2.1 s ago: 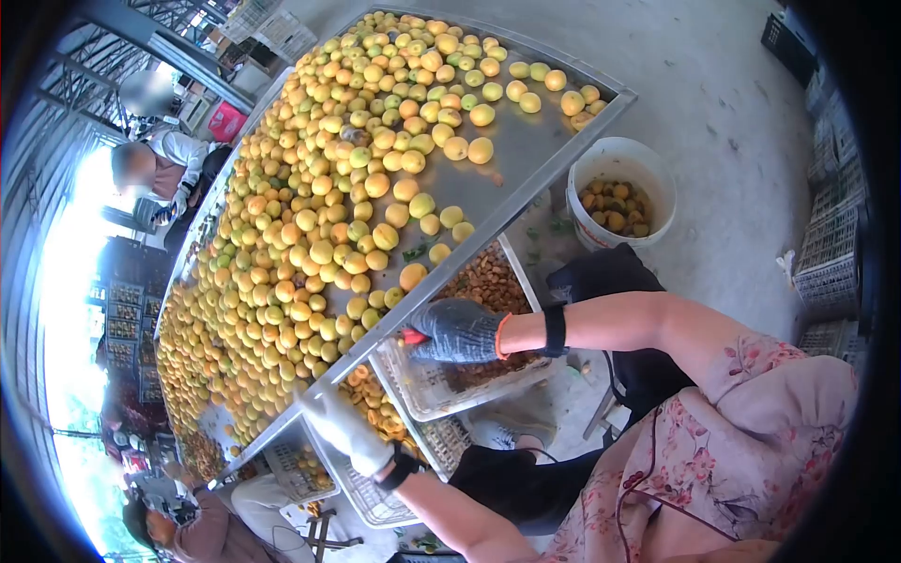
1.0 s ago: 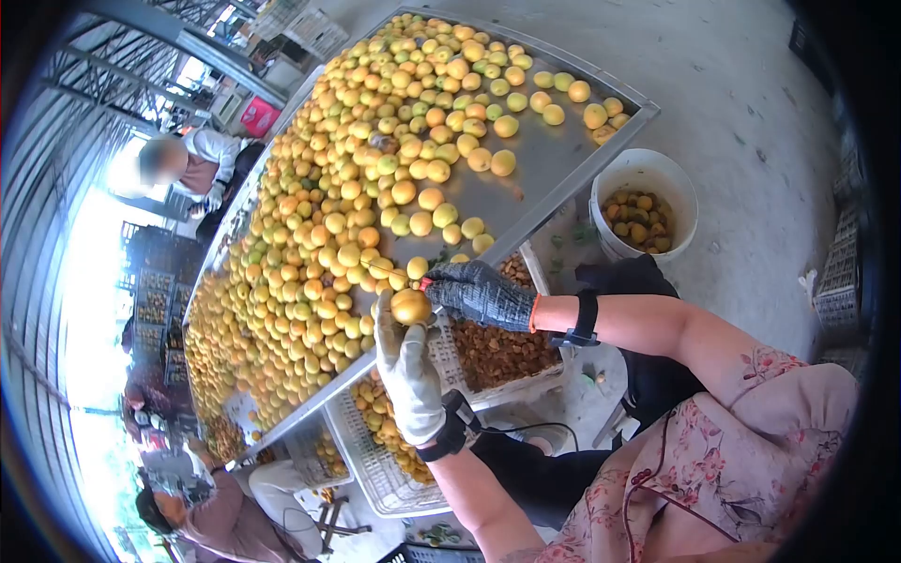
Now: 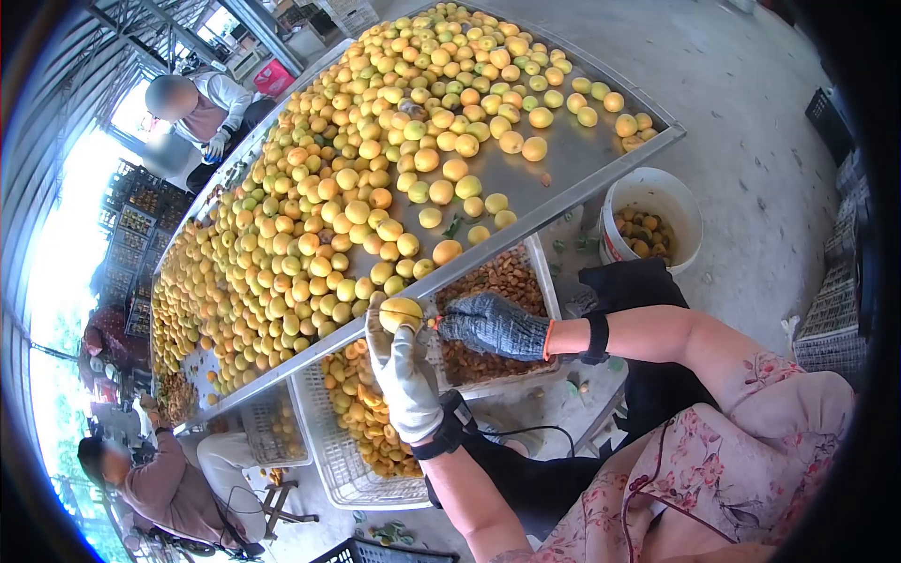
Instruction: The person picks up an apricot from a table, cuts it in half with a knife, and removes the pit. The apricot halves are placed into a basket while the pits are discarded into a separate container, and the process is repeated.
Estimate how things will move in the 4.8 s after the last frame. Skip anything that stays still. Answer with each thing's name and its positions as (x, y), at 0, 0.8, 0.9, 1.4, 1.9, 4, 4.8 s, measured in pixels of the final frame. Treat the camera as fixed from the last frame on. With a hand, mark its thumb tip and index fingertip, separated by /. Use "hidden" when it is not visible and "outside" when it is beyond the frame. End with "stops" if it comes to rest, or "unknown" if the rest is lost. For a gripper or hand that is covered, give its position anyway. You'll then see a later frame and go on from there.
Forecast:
red-handled curved knife: (432, 322) (435, 319) (433, 320) (429, 325) (438, 298) (418, 252) (456, 228)
yellow-orange apricot: (400, 315) (410, 311) (408, 312) (404, 317) (438, 319) (427, 337) (430, 332)
left hand: (399, 328)/(389, 301) (391, 328)/(411, 307) (399, 324)/(412, 306) (380, 330)/(407, 305) (445, 333)/(424, 320) (433, 329)/(404, 320) (400, 329)/(425, 325)
right hand: (444, 332)/(438, 331) (441, 329)/(449, 328) (440, 327)/(448, 330) (437, 331)/(446, 325) (432, 292)/(426, 294) (394, 271)/(392, 264) (435, 239)/(428, 250)

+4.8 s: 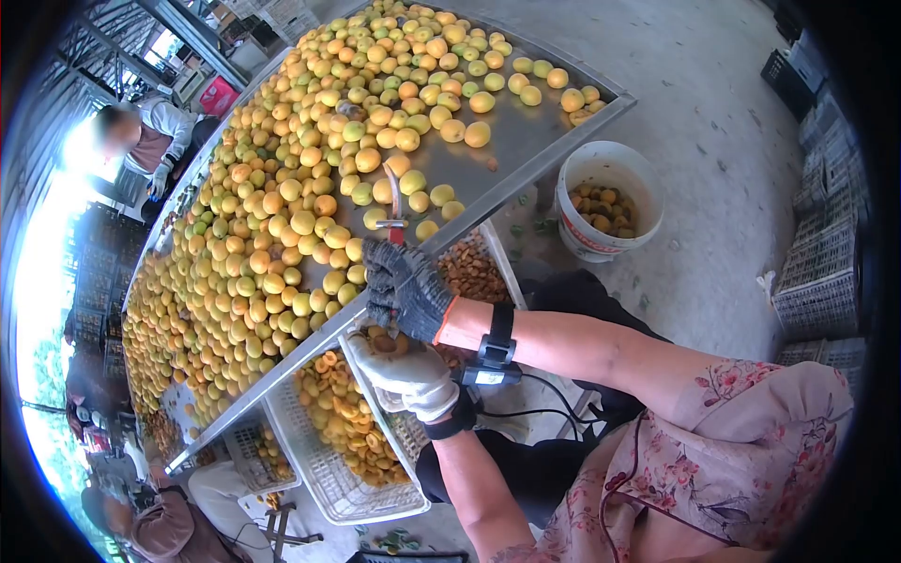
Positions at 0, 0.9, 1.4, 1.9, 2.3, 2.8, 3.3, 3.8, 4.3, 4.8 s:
red-handled curved knife: (396, 227) (369, 319) (398, 337) (394, 255) (383, 234) (358, 312) (344, 349) (352, 361) (364, 361) (364, 351)
yellow-orange apricot: hidden hidden hidden (277, 220) (275, 244) (327, 320) (315, 355) (305, 376) (311, 362) (328, 346)
left hand: (352, 340)/(377, 333) (390, 323)/(353, 315) (291, 385)/(274, 387) (290, 240)/(289, 218) (273, 256)/(267, 240) (339, 347)/(310, 318) (328, 378)/(298, 336) (301, 407)/(291, 357) (305, 382)/(300, 349) (323, 358)/(323, 333)
right hand: (375, 242)/(370, 254) (378, 317)/(375, 307) (408, 354)/(409, 335) (404, 262)/(405, 258) (390, 245)/(392, 256) (372, 317)/(364, 314) (353, 349)/(342, 343) (361, 366)/(357, 368) (378, 369)/(365, 354) (376, 358)/(368, 352)

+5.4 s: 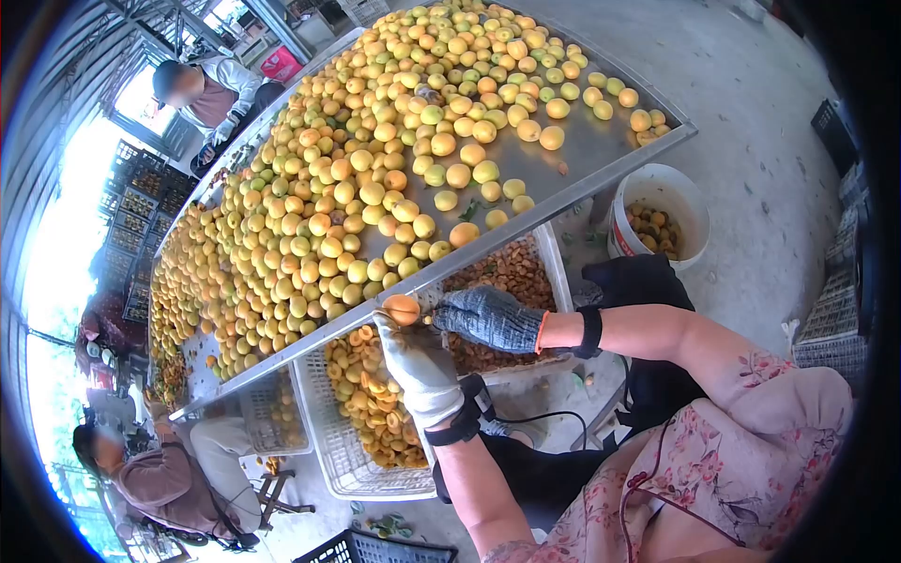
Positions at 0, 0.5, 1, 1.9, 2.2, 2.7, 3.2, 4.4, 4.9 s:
red-handled curved knife: (428, 318) (431, 310) (446, 323) (443, 248) (440, 250) (429, 276) (468, 211) (449, 228) (444, 325)
yellow-orange apricot: (401, 310) (408, 300) (384, 307) (443, 312) (451, 285) (427, 310) (452, 325) (458, 328) (432, 320)
left hand: (382, 317)/(402, 295) (402, 308)/(408, 286) (359, 319)/(395, 291) (423, 306)/(453, 308) (355, 345)/(389, 338) (430, 317)/(427, 304) (417, 315)/(441, 312) (427, 310)/(448, 308) (413, 310)/(431, 288)
right hand: (441, 324)/(434, 318) (442, 310)/(438, 308) (458, 324)/(459, 316) (443, 263)/(441, 269) (446, 263)/(423, 261) (418, 287)/(428, 296) (444, 224)/(440, 240) (429, 252)/(420, 259) (454, 322)/(453, 310)

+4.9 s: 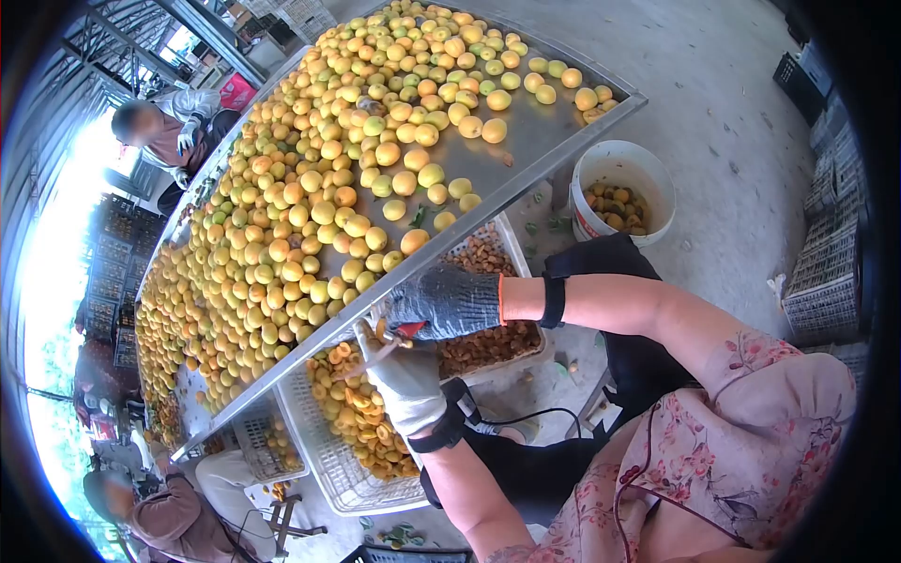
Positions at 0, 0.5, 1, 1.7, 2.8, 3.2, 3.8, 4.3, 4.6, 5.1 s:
red-handled curved knife: (396, 336) (406, 326) (448, 198) (456, 164) (434, 213) (401, 287) (402, 320) (402, 321) (400, 318) (395, 318)
yellow apricot with dark spot: hidden hidden hidden (364, 220) (421, 252) (364, 309) (362, 318) (364, 315) stops
left hand: (365, 325)/(382, 301) (339, 371)/(342, 369) (358, 227)/(340, 221) (382, 227)/(364, 211) (425, 276)/(395, 241) (369, 331)/(346, 297) (362, 334)/(348, 305) (349, 324)/(371, 294) (339, 328)/(362, 296) (357, 320)/(355, 296)
right hand: (405, 332)/(402, 321) (415, 333)/(424, 321) (432, 226)/(420, 225) (442, 180)/(444, 188) (433, 241)/(435, 234) (405, 305)/(402, 286) (410, 326)/(414, 314) (406, 327)/(412, 313) (409, 322)/(415, 311) (402, 324)/(410, 314)

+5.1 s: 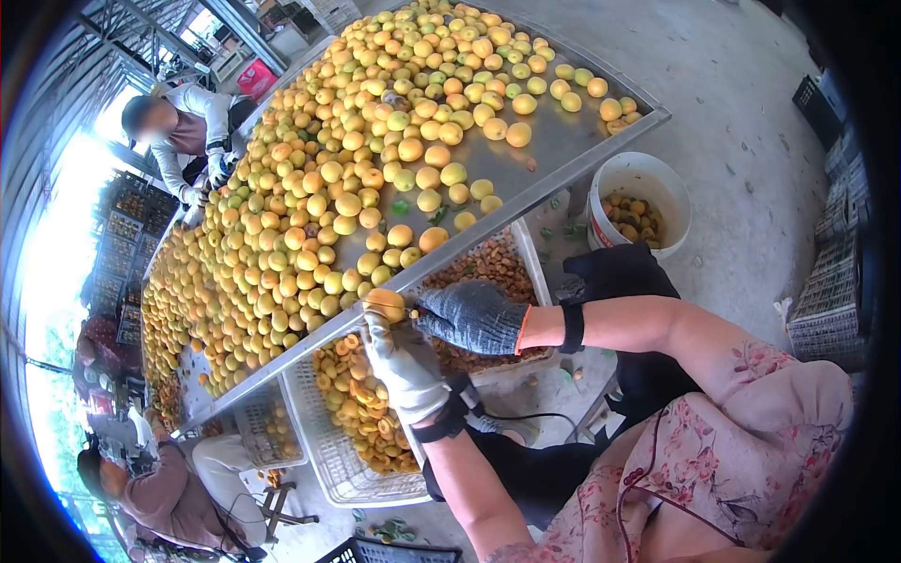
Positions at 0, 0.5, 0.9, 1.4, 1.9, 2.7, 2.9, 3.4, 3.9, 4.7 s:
red-handled curved knife: (412, 314) (412, 313) (411, 316) (415, 314) (417, 272) (412, 243) (399, 255) (391, 293) (392, 287) (422, 231)
yellow apricot with dark spot: (384, 305) (390, 306) (381, 308) (387, 306) (420, 294) (399, 329) (388, 345) (398, 338) (401, 332) (426, 325)
left hand: (376, 314)/(374, 290) (375, 312)/(383, 291) (360, 313)/(385, 284) (358, 315)/(385, 289) (415, 302)/(411, 290) (368, 334)/(411, 313) (355, 353)/(391, 326) (411, 350)/(390, 342) (389, 340)/(387, 320) (431, 330)/(421, 310)
right hand: (420, 321)/(427, 311) (419, 320)/(428, 310) (417, 320)/(426, 309) (425, 321)/(432, 312) (416, 271)/(422, 291) (404, 275)/(393, 252) (399, 270)/(383, 265) (386, 295)/(382, 306) (381, 320)/(385, 311) (393, 246)/(386, 239)

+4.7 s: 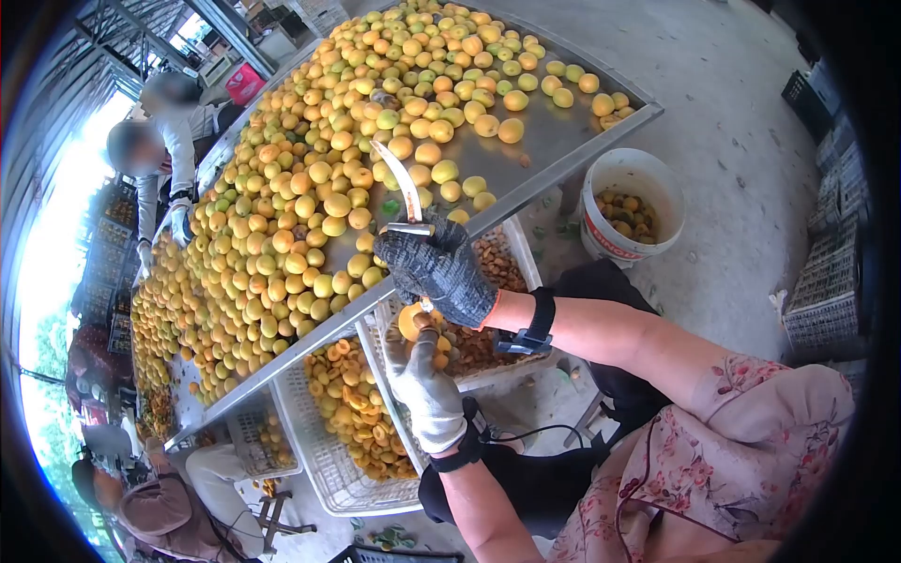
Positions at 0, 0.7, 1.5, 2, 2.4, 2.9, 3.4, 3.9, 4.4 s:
red-handled curved knife: (414, 228) (419, 219) (424, 217) (433, 344) (455, 329) (467, 221) (455, 218) (424, 307) (414, 312)
yellow apricot with dark spot: (420, 328) (424, 332) (408, 350) (412, 341) hidden hidden hidden hidden hidden
small yellow-orange apricot: (387, 237) (387, 237) (387, 237) (387, 237) (387, 237) (391, 221) (381, 210) (382, 297) (384, 301)
left hand: (426, 333)/(414, 312) (430, 338)/(416, 312) (348, 350)/(377, 313) (374, 334)/(395, 309) (372, 355)/(352, 347) (399, 234)/(383, 222) (377, 243)/(364, 218) (380, 315)/(369, 289) (375, 312)/(386, 287)
right hand: (384, 243)/(376, 237) (394, 226)/(419, 246) (402, 236)/(401, 251) (442, 344)/(425, 338) (464, 343)/(464, 328) (475, 234)/(473, 235) (466, 223)/(458, 235) (434, 318)/(430, 305) (425, 314)/(428, 309)

